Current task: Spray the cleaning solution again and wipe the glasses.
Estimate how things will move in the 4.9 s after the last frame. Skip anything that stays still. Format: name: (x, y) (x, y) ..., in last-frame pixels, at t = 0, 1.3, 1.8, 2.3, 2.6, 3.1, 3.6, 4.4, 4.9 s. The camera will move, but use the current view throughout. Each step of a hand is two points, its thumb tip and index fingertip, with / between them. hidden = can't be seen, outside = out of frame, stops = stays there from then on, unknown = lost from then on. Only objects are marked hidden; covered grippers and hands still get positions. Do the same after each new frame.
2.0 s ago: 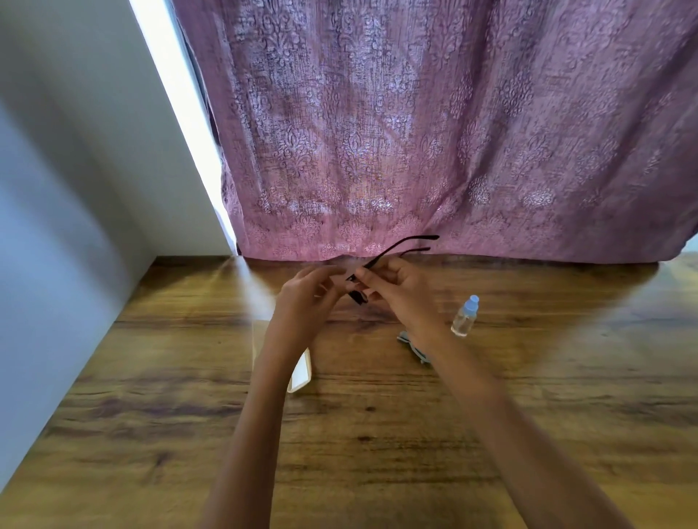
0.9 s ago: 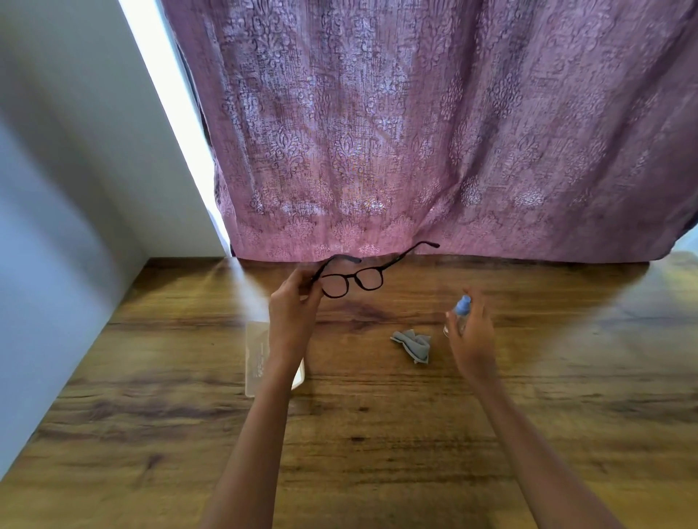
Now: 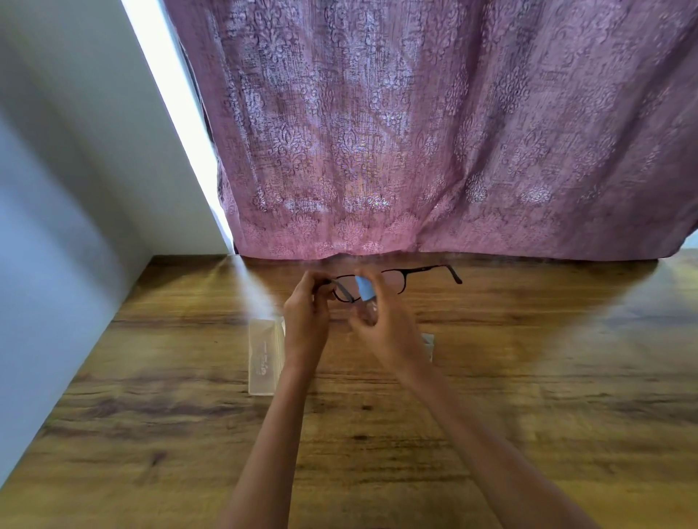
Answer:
black-framed eyeglasses: (371, 280) (363, 286) stops
small clear spray bottle with blue top: (368, 300) (400, 297) (402, 296) (466, 311) (468, 321) (470, 325) (465, 337) (474, 328) (474, 332)
grey cleaning cloth: (426, 346) (426, 346) (426, 346) (426, 346) (426, 346) (426, 346) (426, 346) (426, 346) (407, 343)
left hand: (319, 291)/(329, 282) (316, 297)/(326, 288) (317, 298)/(325, 291) stops
right hand: (350, 310)/(355, 272) (395, 311)/(391, 270) (389, 305)/(389, 268) (456, 306)/(476, 282) (456, 319)/(475, 298) (458, 318)/(483, 304) (449, 322)/(459, 325) (456, 301)/(475, 303) (396, 347)/(405, 336)

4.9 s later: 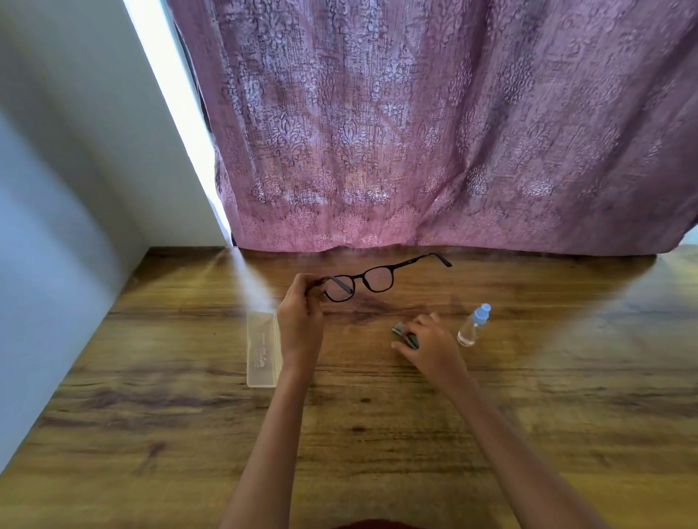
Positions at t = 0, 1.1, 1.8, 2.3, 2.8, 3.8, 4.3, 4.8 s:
grey cleaning cloth: (408, 336) (370, 324) (354, 298) (354, 306) (352, 307) (349, 305) (346, 305) (343, 312)
right hand: (395, 341)/(404, 330) (362, 299)/(369, 287) (349, 302)/(350, 294) (357, 301)/(353, 292) (354, 301)/(353, 292) (352, 297)/(351, 284) (348, 298)/(346, 284) (342, 304)/(341, 291)

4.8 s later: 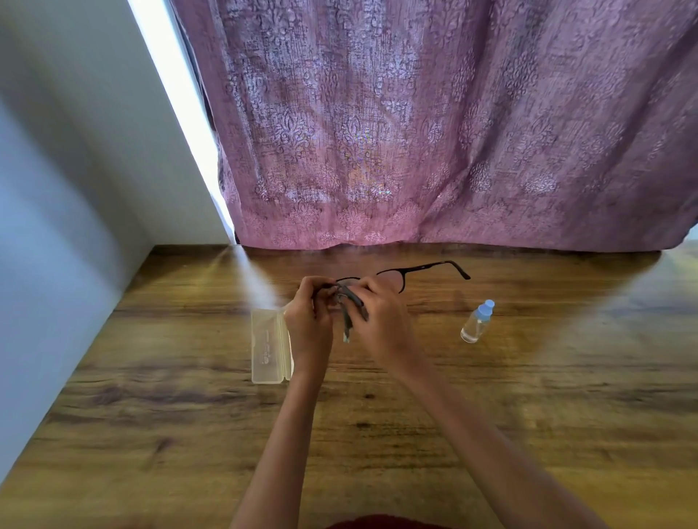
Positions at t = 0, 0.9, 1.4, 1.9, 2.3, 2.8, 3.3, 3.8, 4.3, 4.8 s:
black-framed eyeglasses: (369, 280) (363, 278) (365, 277) (364, 278) (359, 281) (357, 282) (362, 281) (364, 285) (356, 293) (357, 293)
grey cleaning cloth: (349, 307) (350, 299) (347, 298) (344, 305) (352, 302) (350, 303) (385, 297) (383, 294) (376, 298) (371, 306)
left hand: (319, 296)/(332, 284) (318, 291)/(331, 281) (320, 292)/(332, 282) (318, 295)/(330, 282) (311, 297)/(325, 281) (309, 298)/(323, 284) (312, 298)/(326, 284) (305, 308)/(319, 279) (354, 293)/(358, 302) (352, 289)/(359, 301)
right hand: (346, 300)/(345, 288) (350, 286)/(348, 274) (346, 292)/(345, 281) (343, 297)/(342, 288) (350, 299)/(351, 289) (349, 289)/(348, 281) (392, 282)/(394, 277) (389, 275)/(391, 268) (379, 281)/(379, 274) (373, 294)/(369, 285)

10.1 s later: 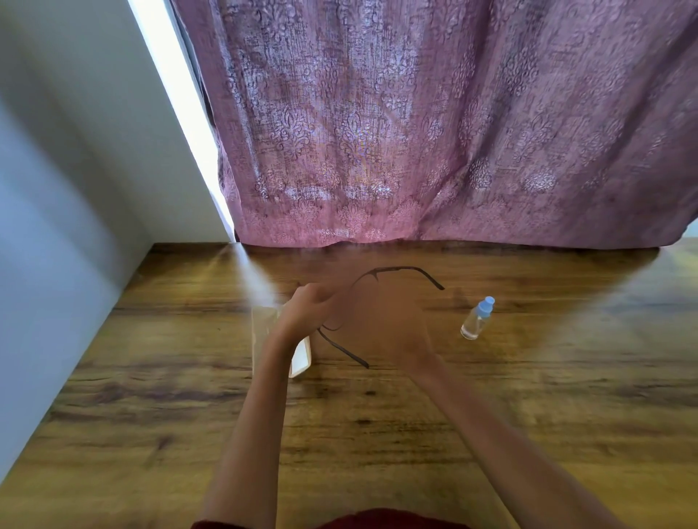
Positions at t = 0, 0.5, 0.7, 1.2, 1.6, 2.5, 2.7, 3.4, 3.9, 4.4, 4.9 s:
black-framed eyeglasses: (349, 296) (345, 297) (348, 297) (345, 296) (343, 298) (327, 293) (331, 286) (343, 267) (346, 274) stops
grey cleaning cloth: hidden (370, 304) (361, 311) (368, 306) (362, 310) (344, 321) (355, 300) (370, 290) (365, 280) (366, 278) (356, 283)
left hand: (346, 292)/(354, 300) (341, 293)/(348, 302) (344, 295)/(349, 304) (341, 293)/(350, 300) (339, 294)/(349, 298) (318, 287)/(325, 299) (319, 267)/(320, 284) (340, 267)/(339, 261) (346, 274)/(346, 271) (346, 275)/(347, 268) (345, 271)/(345, 264)
right hand: (366, 298)/(365, 295) (373, 291)/(372, 289) (362, 298)/(360, 294) (370, 290)/(370, 288) (366, 291)/(362, 286) (341, 303)/(335, 294) (357, 282)/(352, 279) (377, 271)/(377, 269) (360, 275)/(357, 257) (369, 274)/(365, 259) (361, 270)/(359, 262)

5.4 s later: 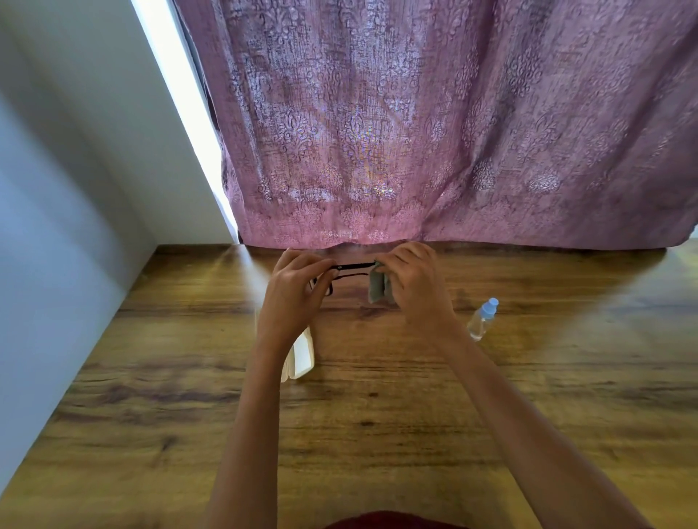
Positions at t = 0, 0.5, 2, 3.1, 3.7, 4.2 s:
black-framed eyeglasses: (336, 273) (330, 266) (368, 269) (349, 245) (350, 258) (331, 252)
grey cleaning cloth: (377, 284) (387, 278) (406, 256) (372, 281) (365, 296) (366, 322)
left hand: (332, 272)/(333, 265) (322, 267)/(321, 258) (326, 291)/(340, 285) (356, 248)/(361, 255) (356, 243)/(359, 253) (325, 224)/(335, 239)
right hand: (389, 267)/(382, 262) (400, 261)/(399, 253) (405, 239)/(402, 243) (366, 263)/(369, 254) (356, 270)/(357, 266) (350, 301)/(352, 294)

